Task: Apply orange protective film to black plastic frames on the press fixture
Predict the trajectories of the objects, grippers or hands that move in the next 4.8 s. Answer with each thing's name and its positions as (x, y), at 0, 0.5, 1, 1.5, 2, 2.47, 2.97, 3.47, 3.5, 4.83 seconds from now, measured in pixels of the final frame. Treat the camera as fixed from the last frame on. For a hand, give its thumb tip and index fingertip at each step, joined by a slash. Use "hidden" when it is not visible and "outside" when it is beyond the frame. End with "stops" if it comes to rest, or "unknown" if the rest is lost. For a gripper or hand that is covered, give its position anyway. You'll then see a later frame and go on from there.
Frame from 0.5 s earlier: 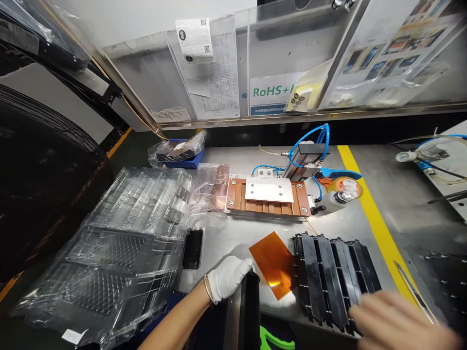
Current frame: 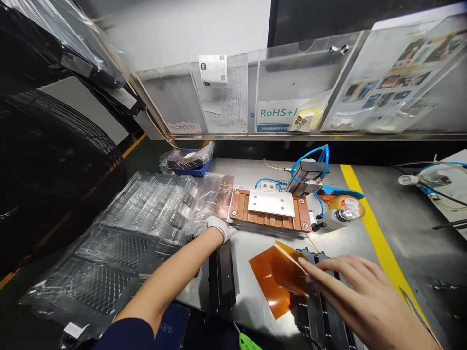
black plastic frame: (221, 277) (221, 277) (221, 277) (221, 277) (221, 277) (221, 277) (221, 277) (221, 277) (221, 277) (269, 233)
orange protective film sheet: (290, 269) (282, 284) (278, 289) (262, 235) (268, 216) (269, 201) (269, 200) (269, 199) (269, 200) (273, 198)
right hand: (324, 287)/(304, 262) (327, 290)/(294, 271) (324, 288)/(292, 271) (318, 218)/(314, 223) (295, 222)/(288, 228) (286, 203)/(296, 213) (288, 200)/(293, 208) (288, 200)/(298, 209) (288, 201)/(298, 209) unknown

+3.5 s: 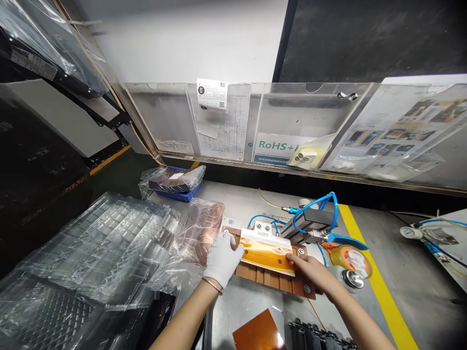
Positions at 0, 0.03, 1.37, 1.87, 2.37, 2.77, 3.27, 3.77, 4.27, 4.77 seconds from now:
black plastic frame: (202, 334) (202, 334) (261, 286) (261, 258) (262, 247) (263, 248) (261, 246) (259, 342) outside outside
orange protective film sheet: (266, 257) (267, 257) (276, 274) (276, 274) hidden hidden hidden hidden hidden hidden
left hand: (238, 247)/(233, 247) (238, 247)/(232, 244) (269, 314)/(258, 288) (268, 291)/(267, 288) (272, 292)/(271, 277) (277, 288)/(276, 256) (245, 256)/(240, 253) (212, 339)/(213, 318) (201, 347)/(200, 322) outside

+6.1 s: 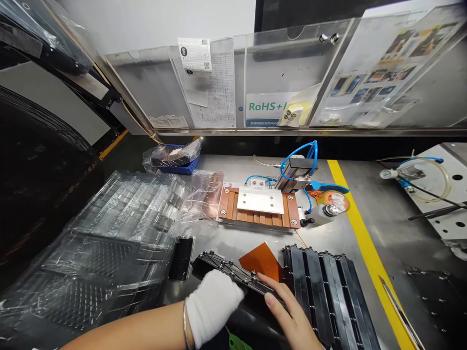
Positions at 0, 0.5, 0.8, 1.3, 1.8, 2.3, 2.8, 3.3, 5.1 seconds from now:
black plastic frame: (241, 287) (240, 293) (241, 295) (234, 317) (225, 308) (226, 318) (227, 319) (226, 319) (210, 333)
left hand: (239, 287)/(239, 288) (243, 294)/(250, 290) (215, 290)/(218, 292) (221, 298)/(206, 305) (224, 273)/(242, 289) (224, 290)/(233, 281) (226, 287)/(233, 274) (226, 289)/(232, 273) (205, 296)/(211, 332)
right hand: (268, 292)/(257, 276) (261, 302)/(253, 283) (263, 303)/(256, 285) (270, 317)/(259, 291) (257, 276)/(253, 267) (246, 284)/(243, 283) stops

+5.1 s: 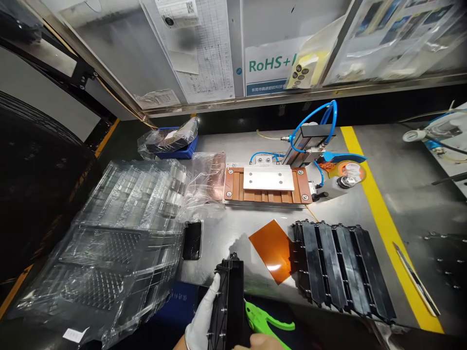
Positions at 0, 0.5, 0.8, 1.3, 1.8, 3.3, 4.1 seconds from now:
black plastic frame: (227, 306) (227, 308) (226, 326) (252, 286) (252, 284) (254, 289) (238, 291)
left hand: (218, 275)/(228, 305) (233, 265)/(243, 287) (247, 281)/(260, 297) (244, 318)/(249, 299) (260, 296)/(277, 292) (258, 306)/(280, 315) (239, 258)/(248, 263)

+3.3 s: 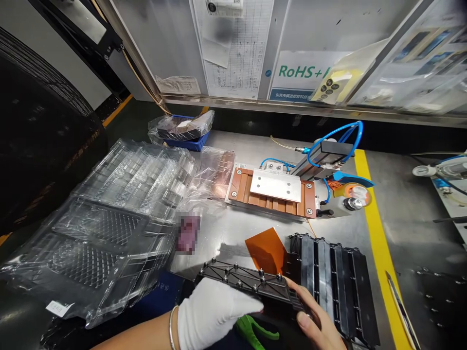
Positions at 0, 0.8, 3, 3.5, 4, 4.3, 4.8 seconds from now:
black plastic frame: (252, 294) (234, 293) (224, 304) (213, 316) (223, 320) (244, 288) (243, 286)
left hand: (258, 312)/(279, 325) (239, 260)/(246, 266) (222, 282)/(223, 301) (229, 284)/(237, 296) (236, 274)/(239, 277) (243, 325)/(245, 292) (249, 306)/(267, 309)
right hand: (298, 309)/(281, 279) (265, 258)/(262, 255) unknown

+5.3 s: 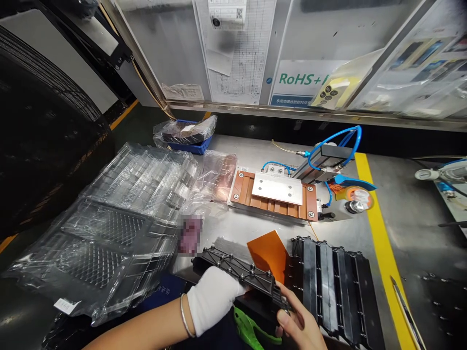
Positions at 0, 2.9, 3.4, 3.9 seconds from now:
black plastic frame: (241, 282) (130, 270) (43, 291) (57, 279)
left hand: (255, 292)/(264, 295) (105, 274)/(115, 259) (47, 283)/(50, 276) (167, 308)/(172, 326)

